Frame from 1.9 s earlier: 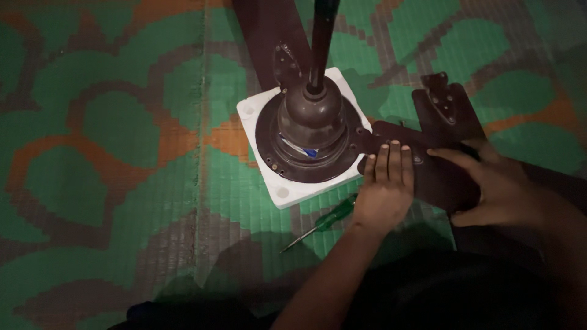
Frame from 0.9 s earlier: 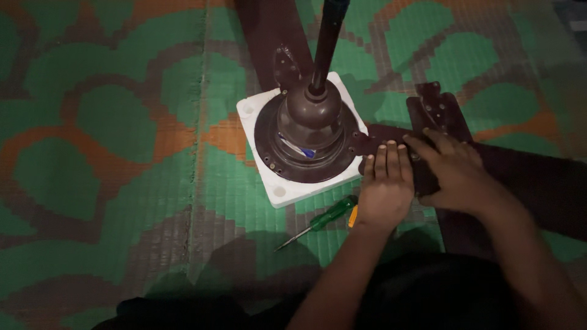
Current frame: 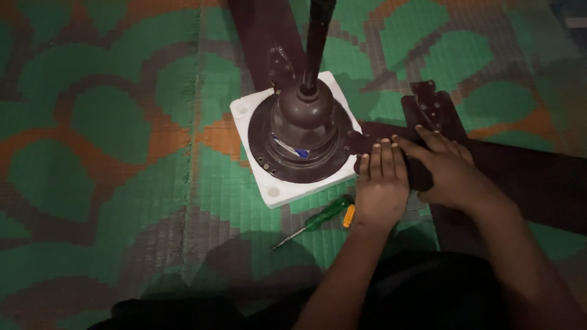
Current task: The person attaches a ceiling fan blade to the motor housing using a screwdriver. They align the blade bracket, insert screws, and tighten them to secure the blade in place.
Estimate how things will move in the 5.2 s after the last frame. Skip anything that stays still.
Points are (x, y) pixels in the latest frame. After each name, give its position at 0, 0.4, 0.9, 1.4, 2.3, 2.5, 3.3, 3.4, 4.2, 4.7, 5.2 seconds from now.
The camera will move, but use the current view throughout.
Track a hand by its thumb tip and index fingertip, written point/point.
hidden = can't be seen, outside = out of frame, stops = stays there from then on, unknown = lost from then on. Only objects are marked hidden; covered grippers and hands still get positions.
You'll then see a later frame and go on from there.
dark brown fan blade with bracket: (486, 174) (485, 174) (487, 174) (487, 174) (488, 172) (488, 171) (495, 186) (479, 183) (483, 172) stops
right hand: (418, 199)/(395, 137) (419, 197)/(393, 138) (417, 195)/(394, 138) (415, 193)/(392, 137) (427, 192)/(391, 135) (426, 188)/(393, 136) (412, 182)/(396, 138) (413, 142)/(404, 123) (391, 123)/(388, 116) (383, 125)/(383, 117) (387, 122)/(386, 115)

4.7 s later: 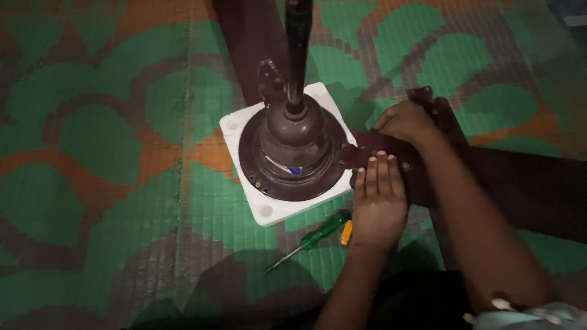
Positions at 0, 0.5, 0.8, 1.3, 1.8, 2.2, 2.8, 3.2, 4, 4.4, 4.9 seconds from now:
small metal screw with washer: hidden hidden hidden hidden (353, 151) (343, 160) (342, 163) stops
left hand: (395, 188)/(388, 157) (395, 187)/(390, 157) (396, 187)/(390, 157) (395, 185)/(389, 154) (395, 185)/(388, 163) (398, 188)/(388, 169) (399, 188)/(389, 172) (397, 187)/(388, 165) (409, 191)/(392, 175) (413, 193)/(397, 173) (408, 193)/(393, 181)
right hand: (379, 135)/(379, 126) (383, 131)/(382, 124) (384, 132)/(382, 125) (382, 120)/(386, 112) (357, 150)/(353, 140) (345, 160)/(343, 152) (342, 164)/(341, 154) (350, 152)/(346, 142) (347, 163)/(339, 158) stops

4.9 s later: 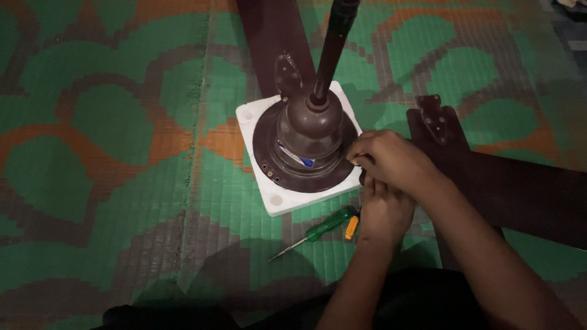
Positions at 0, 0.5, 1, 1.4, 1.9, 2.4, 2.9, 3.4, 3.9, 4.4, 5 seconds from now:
dark brown fan blade with bracket: (484, 189) (483, 188) (483, 189) (484, 189) (478, 189) (480, 190) (534, 196) (497, 192) (487, 190) stops
green-handled screwdriver: (314, 234) (314, 234) (314, 234) (314, 234) (311, 235) (339, 209) (427, 123) (399, 130) (384, 128) (386, 119) (380, 126)
left hand: (411, 194)/(397, 181) (408, 193)/(396, 175) (417, 195)/(399, 176) (405, 197)/(398, 177) (403, 182)/(397, 158) (410, 194)/(399, 167) (402, 186)/(395, 156) (403, 186)/(397, 156) (405, 186)/(396, 163) (410, 192)/(403, 168) (402, 186)/(396, 160)
right hand: (355, 162)/(350, 157) (355, 165)/(346, 157) (357, 165)/(355, 158) (352, 187)/(345, 183) (323, 218)/(324, 222) (339, 225)/(329, 200) (435, 119)/(444, 106) (398, 133)/(407, 115) (375, 133)/(389, 117) (368, 111)/(390, 95) (375, 125)/(398, 104)

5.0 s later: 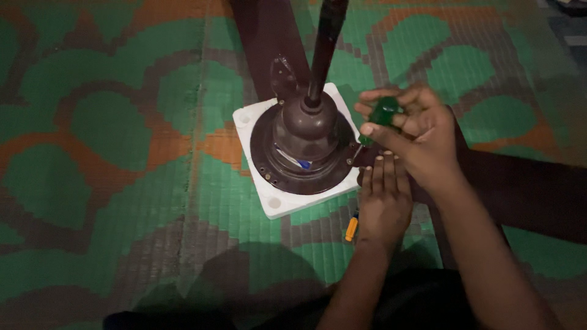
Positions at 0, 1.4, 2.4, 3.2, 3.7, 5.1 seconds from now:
green-handled screwdriver: (374, 126) (368, 122) (382, 121) (381, 115) (377, 117) (378, 119)
right hand: (370, 125)/(392, 104) (371, 121)/(378, 93) (372, 112)/(397, 100) (362, 111)/(375, 95) (392, 106)/(376, 95) (379, 117)/(371, 101)

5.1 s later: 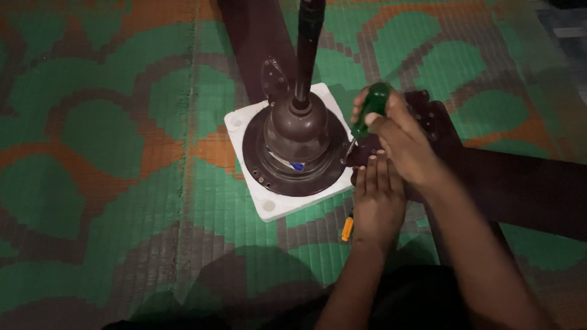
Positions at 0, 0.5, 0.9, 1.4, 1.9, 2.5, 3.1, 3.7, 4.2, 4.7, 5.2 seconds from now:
dark brown fan blade with bracket: (479, 186) (480, 185) (481, 186) (479, 186) (492, 187) (474, 186) (474, 186) (476, 186) (480, 186) (474, 185) (473, 186)
green-handled screwdriver: (365, 120) (364, 122) (370, 117) (367, 122) (372, 127) (355, 129) (368, 124) (365, 127) (371, 133) (361, 129) (374, 121)
right hand: (367, 117)/(359, 102) (356, 131)/(376, 112) (354, 117)/(386, 104) (371, 115)/(363, 102) (376, 124)/(373, 105) (348, 126)/(369, 120) (347, 113)/(367, 105) (375, 121)/(361, 111) (363, 136)/(376, 122) (350, 131)/(377, 124) (353, 113)/(371, 105)

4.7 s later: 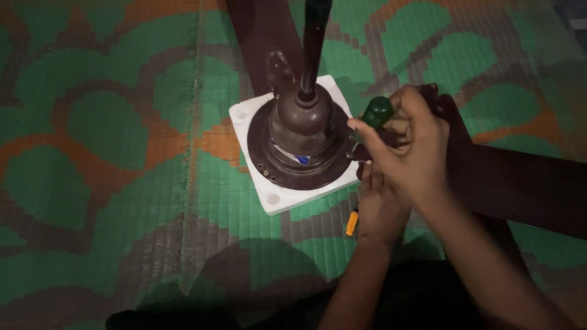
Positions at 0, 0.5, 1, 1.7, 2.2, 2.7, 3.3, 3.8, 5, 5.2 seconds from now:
dark brown fan blade with bracket: (482, 182) (482, 183) (483, 181) (492, 180) (482, 182) (504, 182) (484, 182) (482, 185) (497, 186) (490, 181)
green-handled screwdriver: (369, 123) (382, 114) (373, 123) (385, 120) (385, 118) (379, 123) (366, 125) (371, 123) (389, 129) (384, 129)
left hand: (409, 187)/(403, 159) (404, 184)/(397, 162) (405, 181)/(393, 154) (400, 180)/(393, 153) (402, 182)/(394, 162) (398, 179)/(393, 153) (400, 185)/(393, 166) (405, 188)/(397, 164) (397, 183)/(390, 153) (397, 180)/(391, 154)
right hand: (357, 124)/(385, 118) (360, 106)/(379, 98) (386, 123)/(373, 104) (374, 119)/(404, 103) (369, 117)/(380, 107) (388, 124)/(379, 107) (360, 138)/(370, 115) (354, 124)/(390, 112) (383, 134)/(389, 113) (375, 137)/(384, 122)

